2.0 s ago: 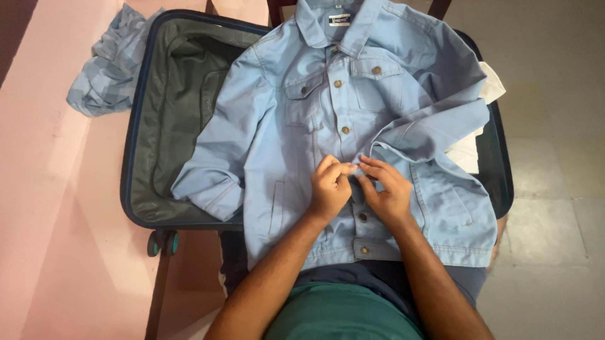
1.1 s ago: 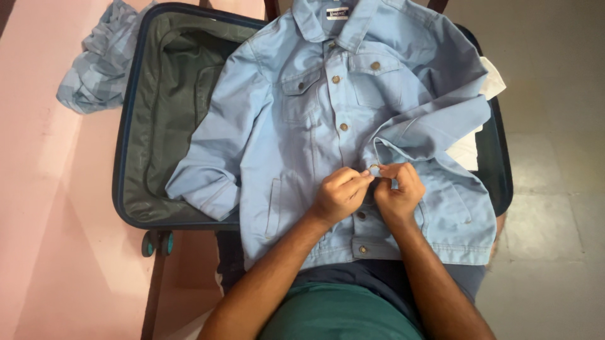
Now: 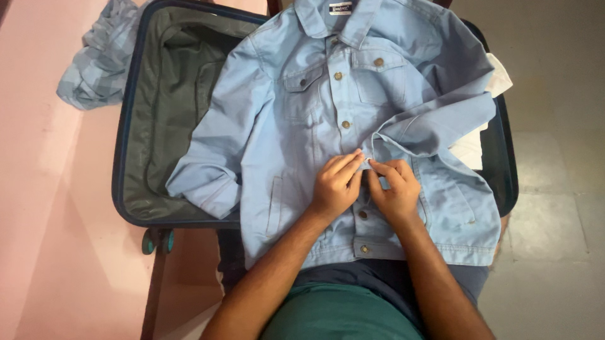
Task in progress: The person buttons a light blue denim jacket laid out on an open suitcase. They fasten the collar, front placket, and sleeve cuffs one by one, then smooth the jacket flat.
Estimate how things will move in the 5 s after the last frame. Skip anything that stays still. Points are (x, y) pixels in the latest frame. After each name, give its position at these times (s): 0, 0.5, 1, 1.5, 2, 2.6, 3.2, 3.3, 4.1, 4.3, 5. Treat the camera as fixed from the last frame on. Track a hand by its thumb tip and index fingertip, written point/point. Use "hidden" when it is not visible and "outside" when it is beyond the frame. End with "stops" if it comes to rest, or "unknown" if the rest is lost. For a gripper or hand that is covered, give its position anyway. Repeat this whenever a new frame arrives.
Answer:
left hand: (359, 169)/(362, 154) (362, 170)/(365, 161) (356, 166)/(363, 154) (357, 167)/(363, 156) (353, 166)/(362, 155) (356, 170)/(366, 162) (363, 175)/(376, 159) (364, 176)/(375, 161) (360, 168)/(362, 157) (358, 167)/(360, 159) (360, 167)/(362, 164)

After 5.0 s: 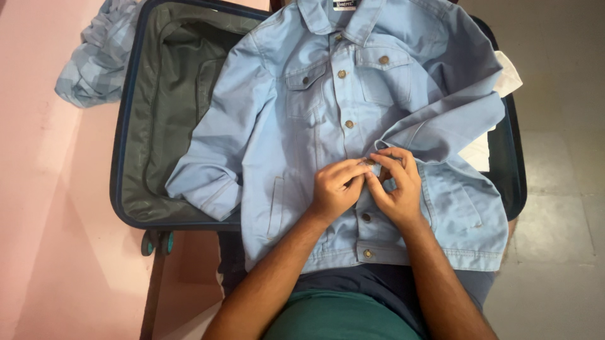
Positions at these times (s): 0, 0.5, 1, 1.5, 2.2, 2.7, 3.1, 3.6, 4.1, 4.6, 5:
left hand: (364, 169)/(366, 165) (361, 171)/(363, 165) (361, 173)/(365, 163) (363, 170)/(363, 164) (387, 208)/(382, 170) (382, 191)/(373, 184) (382, 184)/(373, 185) (340, 149)/(334, 147) (246, 93)/(204, 77) (216, 84)/(211, 91) (188, 60)/(186, 66)
right hand: (369, 172)/(375, 154) (370, 179)/(373, 159) (371, 176)/(378, 163) (379, 173)/(375, 156) (409, 168)/(413, 172) (589, 211)/(585, 198) (600, 248)/(565, 239) (456, 206)/(489, 186) (526, 189)/(553, 190) (424, 190)/(447, 177) (405, 188)/(448, 158)

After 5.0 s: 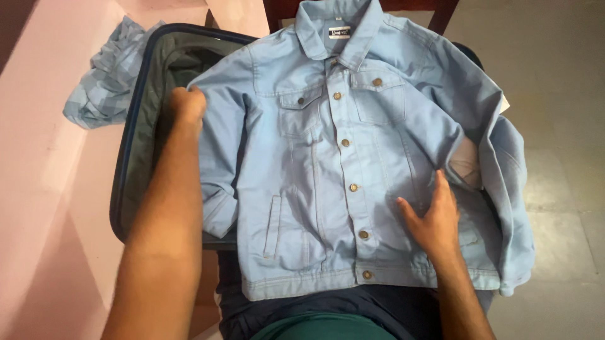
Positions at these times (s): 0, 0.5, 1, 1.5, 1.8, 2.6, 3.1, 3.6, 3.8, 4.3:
left hand: (191, 83)/(188, 89) (159, 39)/(165, 43) (282, 144)/(251, 116) (259, 252)/(232, 247) (264, 255)/(262, 253) (218, 198)/(190, 189) (228, 179)/(188, 168) (201, 179)/(178, 159) (162, 145)/(136, 129) (264, 178)/(256, 153)
right hand: (400, 201)/(440, 171) (425, 173)/(459, 156) (442, 217)/(463, 205) (468, 237)/(512, 237) (485, 234)/(508, 235) (455, 237)/(473, 224) (398, 235)/(410, 228) (398, 233)/(411, 229) (398, 234)/(411, 230) (392, 233)/(408, 221)

